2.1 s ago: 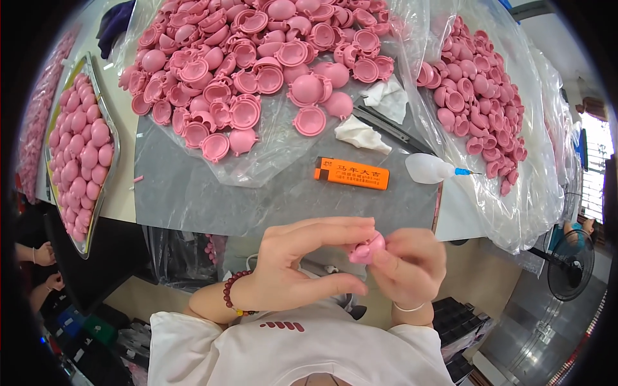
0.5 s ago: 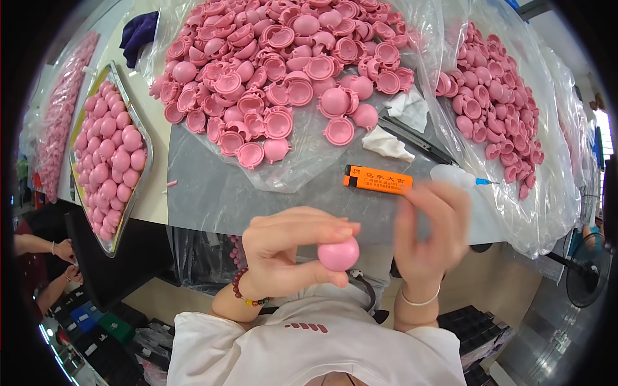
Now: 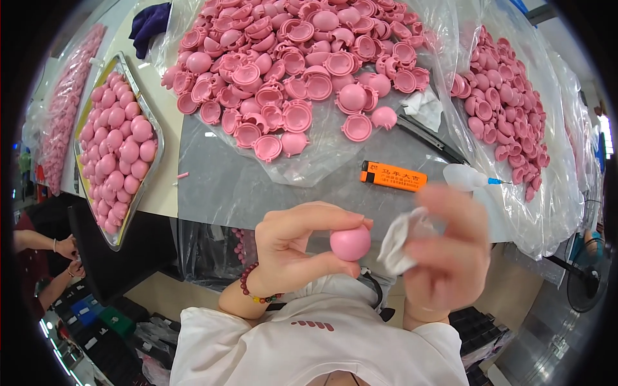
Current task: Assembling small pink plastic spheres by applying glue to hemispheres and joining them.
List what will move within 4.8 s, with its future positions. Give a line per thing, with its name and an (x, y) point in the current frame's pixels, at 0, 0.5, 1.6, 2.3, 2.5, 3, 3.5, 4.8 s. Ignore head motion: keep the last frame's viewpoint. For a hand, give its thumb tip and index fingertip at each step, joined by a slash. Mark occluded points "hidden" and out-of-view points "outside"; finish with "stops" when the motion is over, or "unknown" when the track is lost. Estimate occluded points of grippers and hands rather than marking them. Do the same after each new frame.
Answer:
translucent glue bottle with blue nozzle: (466, 178) (466, 178) (466, 178) (490, 193) (493, 204) (494, 202) (486, 205) (489, 221)
crumpled white tissue: (401, 241) (372, 258) (428, 153) stops
pink plastic sphere: (350, 241) (366, 243) (331, 222) (98, 108) (97, 106) hidden hidden hidden
left hand: (358, 276)/(355, 218) (365, 255)/(369, 223) (323, 252)/(341, 194) (92, 110)/(96, 104) (93, 104)/(99, 102) (103, 150)/(99, 132) (100, 126)/(99, 108) (174, 108)/(167, 89)
right hand: (401, 234)/(408, 221) (391, 261)/(385, 251) (493, 225)/(520, 216) (487, 194)/(487, 182) (494, 206)/(494, 192) (494, 206)/(494, 192) (484, 208)/(484, 194) (485, 225)/(488, 207)

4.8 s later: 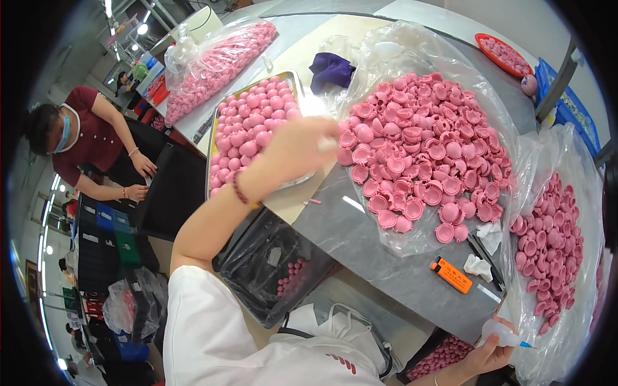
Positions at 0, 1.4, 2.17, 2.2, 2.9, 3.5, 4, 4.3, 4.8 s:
translucent glue bottle with blue nozzle: (500, 334) (493, 327) (466, 346) (466, 346) (470, 347) (493, 292) stops
pink plastic hemisphere with rim: hidden (427, 293) (431, 305) (431, 307) (430, 302) (425, 311) (434, 314) (432, 317) (430, 322)
pink plastic hemisphere cap: hidden hidden hidden hidden hidden (532, 284) (461, 326) (468, 312) (438, 324)
left hand: (329, 154)/(329, 137) (420, 306)/(440, 278) (415, 321)/(433, 288) (414, 322)/(432, 289) (413, 315)/(430, 294) (406, 309)/(436, 289) (425, 318)/(443, 295) (419, 335)/(437, 301) (420, 331)/(442, 307)
right hand: (495, 333)/(504, 323) (489, 345)/(507, 308) (447, 381)/(463, 325) (447, 379)/(463, 324) (457, 373)/(479, 320) (529, 291)/(543, 281) (474, 331)/(475, 325) (469, 322)/(476, 308) (431, 328)/(450, 317)

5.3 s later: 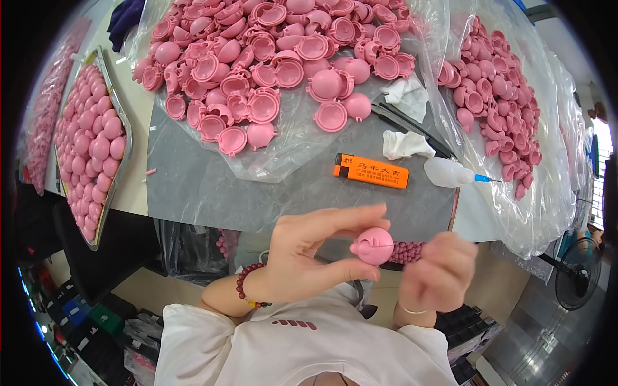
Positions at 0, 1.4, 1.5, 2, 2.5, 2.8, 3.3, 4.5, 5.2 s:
translucent glue bottle with blue nozzle: (449, 173) (447, 208) (447, 208) (450, 214) (417, 261) (416, 246) (446, 314) (461, 306) (442, 179)
pink plastic hemisphere with rim: (373, 249) (67, 130) (62, 132) hidden hidden hidden hidden hidden hidden
pink plastic hemisphere cap: (376, 241) (68, 127) (63, 129) hidden hidden hidden hidden hidden hidden
pink plastic hemisphere with rim: hidden (186, 105) (186, 105) (210, 106) (359, 225) (363, 236) (368, 244) (362, 242) (335, 254)
left hand: (373, 279)/(376, 221) (74, 126)/(68, 119) (69, 123)/(63, 117) (197, 120)/(191, 112) (341, 240)/(352, 216) (357, 264)/(373, 220) (358, 275)/(363, 220) (356, 263)/(364, 234) (325, 274)/(354, 221)
right hand: (412, 256)/(420, 258) (446, 217)/(445, 190) (445, 217)/(445, 189) (450, 222)/(450, 196) (411, 276)/(403, 240) (423, 266)/(411, 212) (427, 364)/(431, 280) (457, 350)/(466, 268) (494, 157)/(506, 147)

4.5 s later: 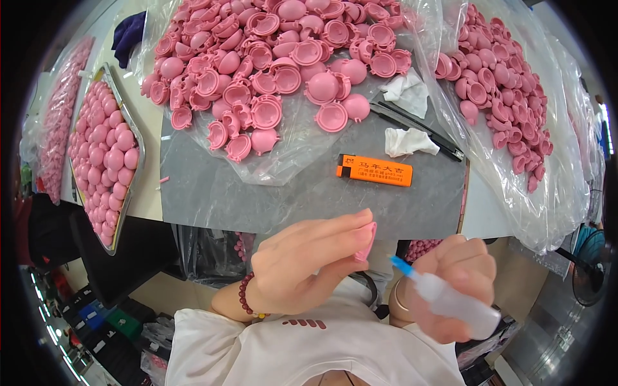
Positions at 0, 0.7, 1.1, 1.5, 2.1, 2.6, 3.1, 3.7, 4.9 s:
translucent glue bottle with blue nozzle: (456, 304) (442, 174) (442, 174) (442, 174) (442, 174) (442, 174) (457, 192) (455, 195) (392, 255)
pink plastic hemisphere with rim: (367, 241) (340, 253) (360, 247) (372, 246) (377, 254) (364, 252) (342, 242) (97, 137) hidden
pink plastic hemisphere cap: hidden (502, 143) (441, 211) (446, 246) (386, 249) (365, 247) (333, 239) (91, 141) hidden
pink plastic hemisphere with rim: (181, 118) (181, 118) (181, 118) (181, 118) (181, 118) (181, 118) (181, 118) (181, 118) (352, 226)
left hand: (358, 262)/(361, 233) (324, 272)/(353, 220) (358, 275)/(357, 217) (366, 275)/(371, 230) (374, 276)/(382, 231) (366, 289)/(369, 231) (301, 256)/(355, 228) (97, 141)/(87, 133) (346, 243)/(351, 206)
right hand: (457, 350)/(464, 265) (499, 148)/(511, 137) (446, 215)/(448, 198) (436, 242)/(449, 222) (382, 253)/(396, 242) (452, 201)/(479, 180) (455, 188)/(457, 174) (451, 189)/(453, 178) (393, 275)/(378, 230)

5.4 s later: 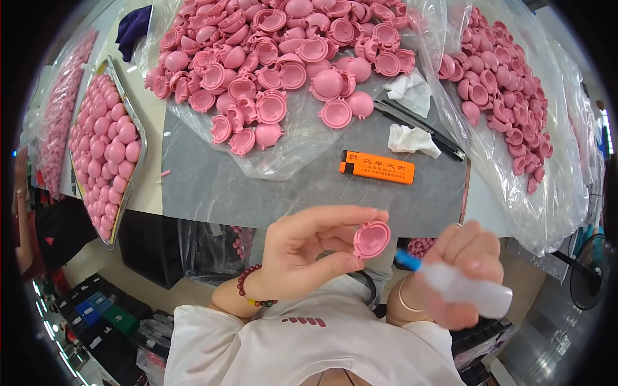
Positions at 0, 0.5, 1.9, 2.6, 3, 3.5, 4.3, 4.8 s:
translucent glue bottle with blue nozzle: (464, 289) (450, 302) (453, 171) stops
pink plastic hemisphere with rim: (371, 238) (373, 244) (346, 244) (330, 253) (334, 250) (332, 247) (394, 259) (397, 258)
pink plastic hemisphere cap: hidden hidden hidden hidden hidden (521, 178) (408, 260) (407, 255)
left hand: (361, 270)/(364, 213) (361, 273)/(362, 219) (323, 259)/(350, 208) (318, 267)/(338, 213) (319, 266)/(340, 212) (317, 267)/(337, 207) (386, 275)/(395, 237) (388, 284)/(398, 244)
right hand: (451, 337)/(459, 257) (440, 353)/(435, 263) (455, 186)/(480, 171) (502, 276)/(510, 255) (522, 206)/(531, 212) (512, 188)/(526, 170) (387, 277)/(410, 232) (387, 270)/(412, 231)

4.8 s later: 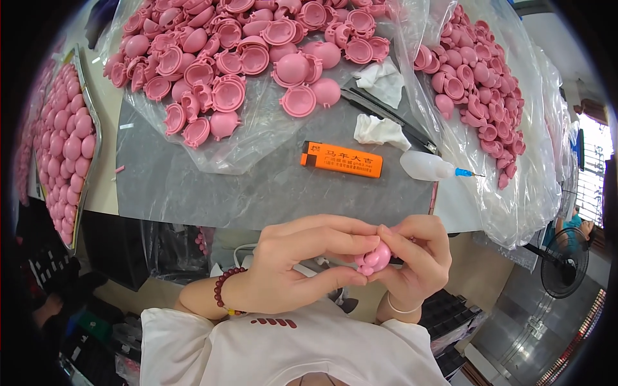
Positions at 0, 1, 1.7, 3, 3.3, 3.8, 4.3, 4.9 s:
translucent glue bottle with blue nozzle: (428, 167) (443, 186) (439, 194) (428, 194) (452, 222) (411, 261) (441, 248) (423, 312)
pink plastic hemisphere with rim: (367, 260) (321, 241) (200, 212) hidden hidden hidden hidden hidden
pink plastic hemisphere cap: (378, 255) (321, 238) (201, 209) hidden hidden hidden hidden hidden
pink plastic hemisphere with rim: hidden hidden hidden (136, 83) (172, 110) (340, 246) (334, 252) (340, 250)
left hand: (358, 286)/(368, 245) (284, 254)/(337, 216) (204, 214)/(190, 187) (149, 92)/(136, 87) (163, 139)/(154, 123) (318, 245)/(327, 240) (327, 286)/(333, 217) unknown
right hand: (356, 271)/(383, 230) (443, 186)/(445, 166) (442, 194)/(439, 174) (424, 195)/(426, 171) (454, 234)/(437, 207) (418, 278)/(390, 239) (440, 286)/(436, 219) (415, 362)/(412, 279)

